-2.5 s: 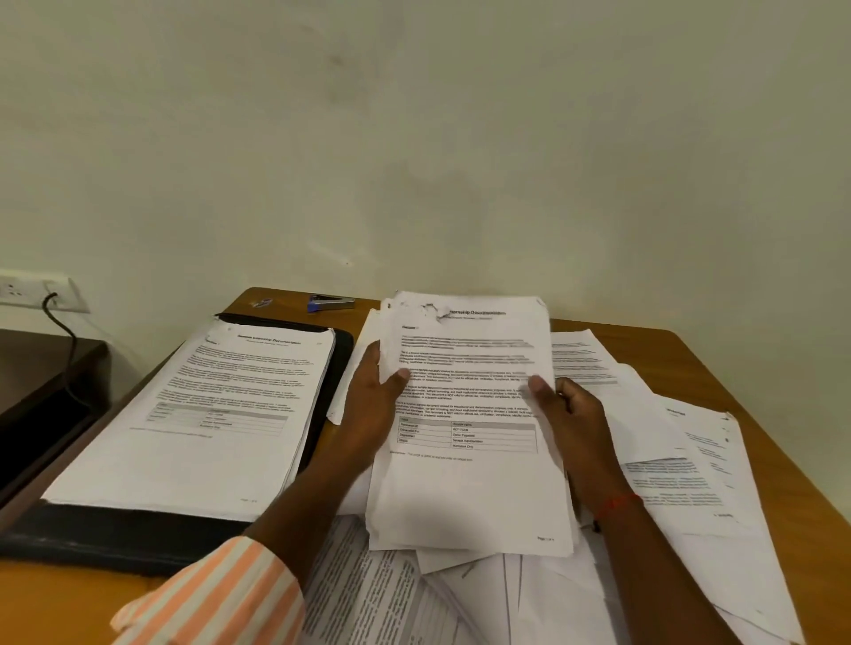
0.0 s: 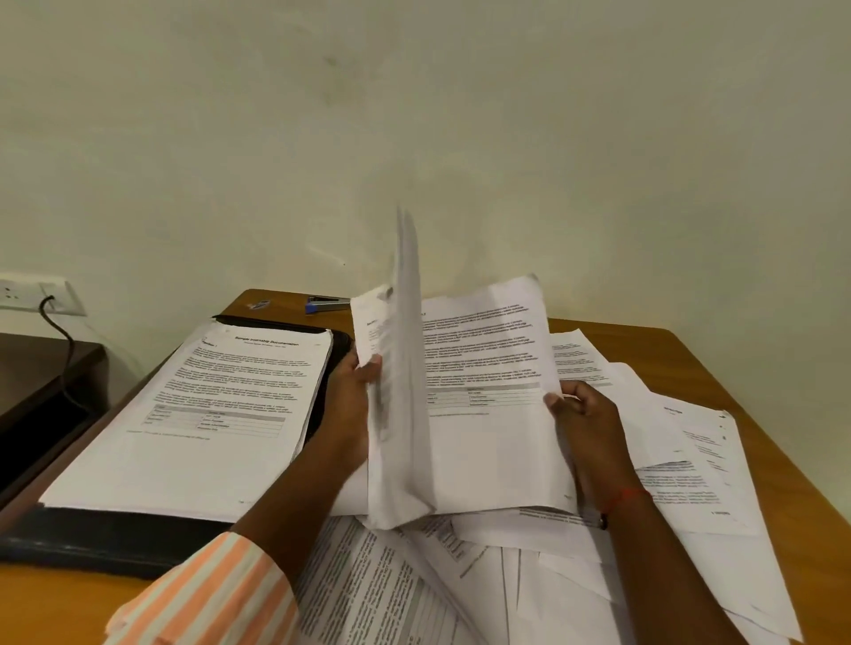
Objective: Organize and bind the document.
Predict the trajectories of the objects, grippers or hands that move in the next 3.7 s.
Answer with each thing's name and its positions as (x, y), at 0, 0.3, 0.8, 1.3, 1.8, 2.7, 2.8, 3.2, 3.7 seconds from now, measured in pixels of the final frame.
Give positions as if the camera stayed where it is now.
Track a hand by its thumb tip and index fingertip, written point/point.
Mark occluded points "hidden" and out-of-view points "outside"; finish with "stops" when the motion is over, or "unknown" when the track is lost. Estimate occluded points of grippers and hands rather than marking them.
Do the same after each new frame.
stack of printed pages with torn corner: (396, 379) (462, 405) (479, 345) (493, 356) stops
left hand: (378, 358)/(391, 352) (386, 368)/(382, 341) (391, 337)/(389, 319) (413, 351)/(399, 336) (412, 358)/(390, 336) (408, 351)/(389, 327) stops
right hand: (547, 396)/(541, 387) (527, 395)/(519, 387) (528, 388)/(535, 361) (545, 381)/(555, 357) stops

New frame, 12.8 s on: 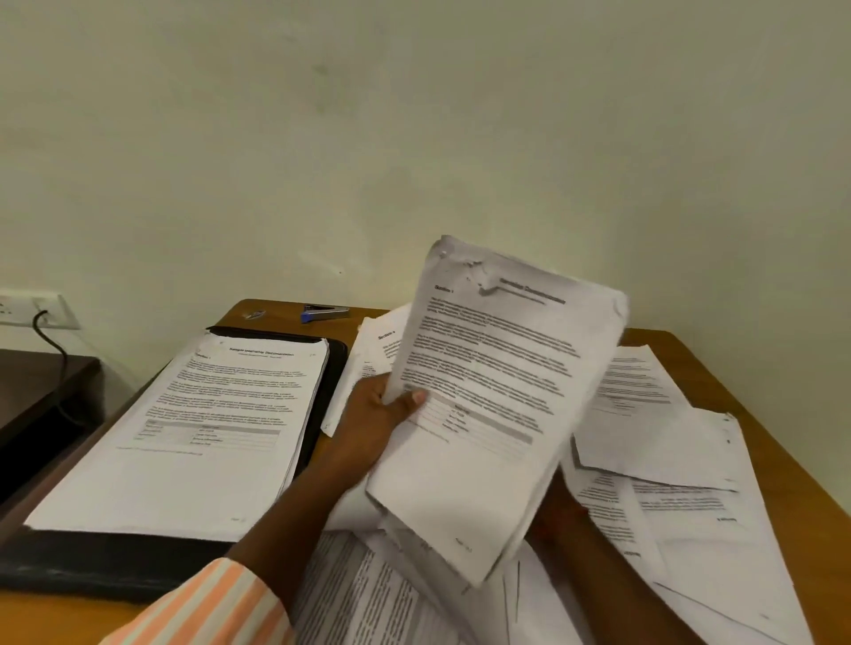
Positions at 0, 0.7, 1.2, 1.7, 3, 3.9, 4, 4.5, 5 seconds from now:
stack of printed pages with torn corner: (489, 399) (360, 327) (462, 375) (474, 390) stops
left hand: (423, 393)/(430, 383) (361, 375)/(384, 389) (399, 375)/(406, 366) (371, 359)/(386, 364) (372, 357)/(372, 358) (371, 371)/(340, 329) (372, 371)/(339, 330) (382, 373)/(347, 330) (386, 371)/(355, 335)
right hand: (491, 419)/(492, 430) (575, 378)/(570, 383) (520, 390)/(508, 382) (523, 398)/(528, 373) (532, 397)/(534, 371) stops

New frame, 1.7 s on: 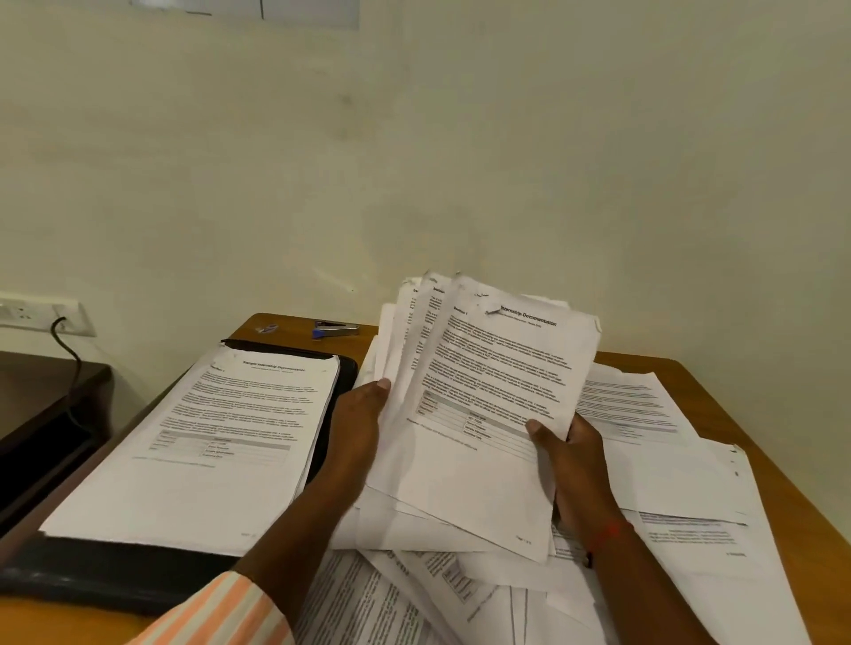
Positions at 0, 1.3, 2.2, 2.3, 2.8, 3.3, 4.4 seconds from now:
stack of printed pages with torn corner: (483, 412) (484, 408) (482, 409) (482, 409) (483, 409) (483, 410) (476, 366)
left hand: (382, 379)/(397, 384) (384, 376)/(383, 376) (382, 390)/(354, 348) (383, 390)/(353, 349) (393, 392)/(360, 348) (396, 391)/(368, 354) (401, 373)/(387, 342)

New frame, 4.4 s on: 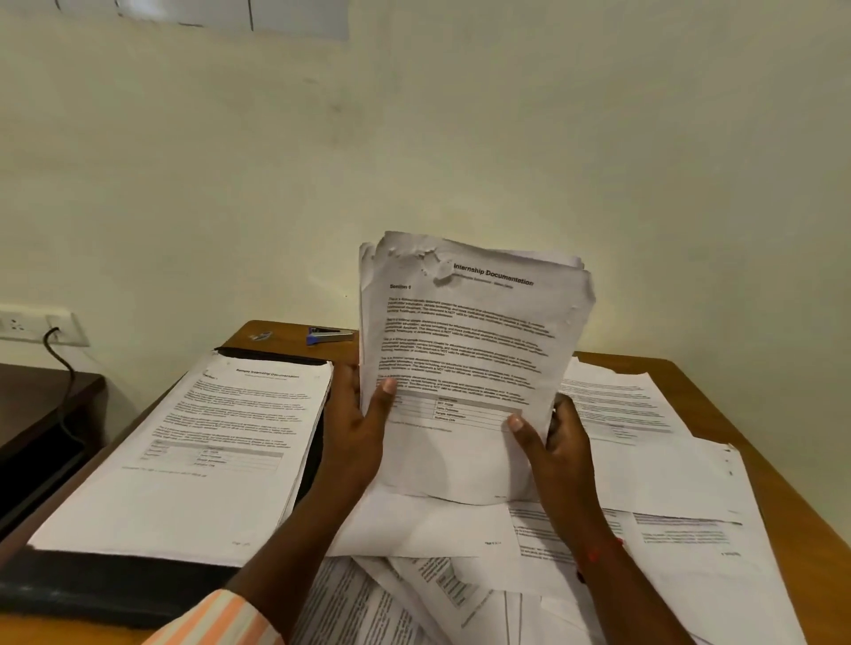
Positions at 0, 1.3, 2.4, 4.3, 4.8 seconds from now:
stack of printed pages with torn corner: (467, 370) (477, 367) (449, 361) (444, 346) (565, 432)
left hand: (392, 378)/(377, 347) (420, 403)/(407, 383) (386, 394)/(384, 375) (391, 390)/(387, 368) (459, 427)/(458, 414)
right hand: (514, 420)/(530, 393) (489, 450)/(503, 417) (478, 448)/(483, 431) (493, 450)/(495, 454) unknown

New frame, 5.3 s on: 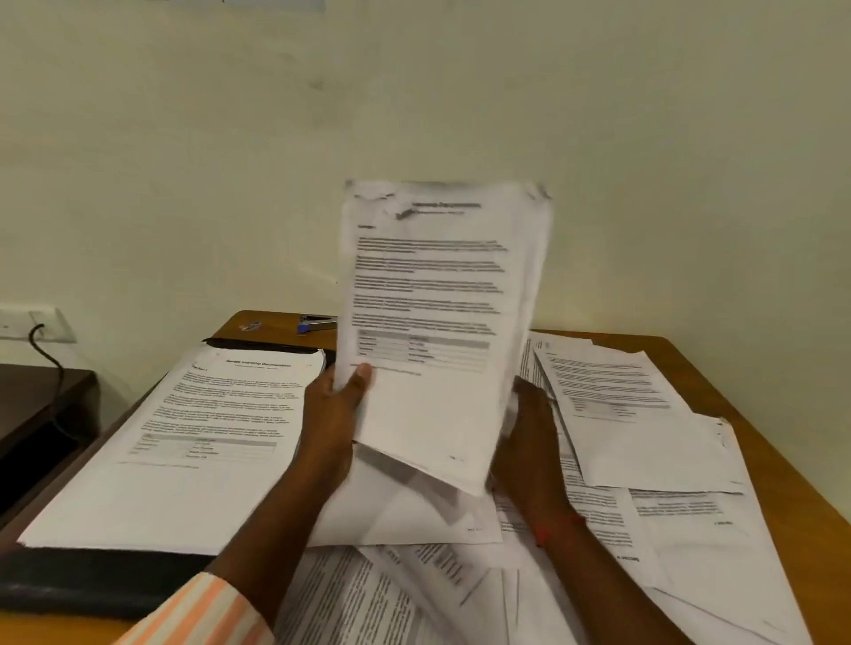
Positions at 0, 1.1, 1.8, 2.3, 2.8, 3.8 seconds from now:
stack of printed pages with torn corner: (436, 330) (386, 318) (476, 403) (475, 397) (459, 435) (470, 409)
left hand: (369, 367)/(369, 355) (355, 367)/(359, 362) (382, 393)/(386, 391) (376, 386)/(389, 390) (373, 374)/(393, 388) (372, 368)/(369, 372)
right hand: (473, 416)/(490, 383) (537, 391)/(535, 379) (574, 377)/(526, 370) (521, 409)/(526, 374) (504, 424)/(510, 389) (529, 408)/(538, 370)

